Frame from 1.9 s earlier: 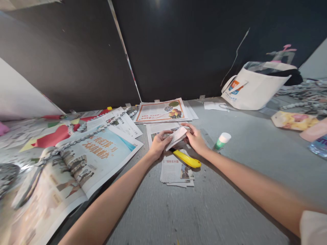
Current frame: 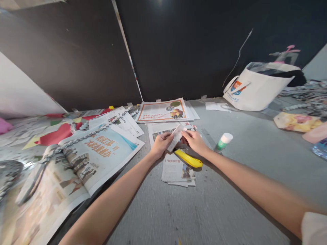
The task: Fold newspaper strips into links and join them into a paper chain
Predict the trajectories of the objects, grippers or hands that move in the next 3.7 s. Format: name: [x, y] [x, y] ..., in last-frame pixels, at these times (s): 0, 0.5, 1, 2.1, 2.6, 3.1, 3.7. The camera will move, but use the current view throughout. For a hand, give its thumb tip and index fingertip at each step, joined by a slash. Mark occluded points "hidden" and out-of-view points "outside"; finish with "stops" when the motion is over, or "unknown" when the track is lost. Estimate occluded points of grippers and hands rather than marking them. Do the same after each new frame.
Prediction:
left hand: [176, 134]/[176, 136] [174, 134]/[175, 136] [177, 137]/[177, 139] [174, 132]/[169, 136] [167, 133]/[168, 135] [174, 132]/[173, 133] [175, 134]/[174, 140]
right hand: [181, 130]/[184, 140] [177, 138]/[170, 130] [184, 127]/[180, 127] [184, 128]/[186, 133] [186, 131]/[185, 132] [185, 128]/[184, 131] [182, 128]/[184, 139]

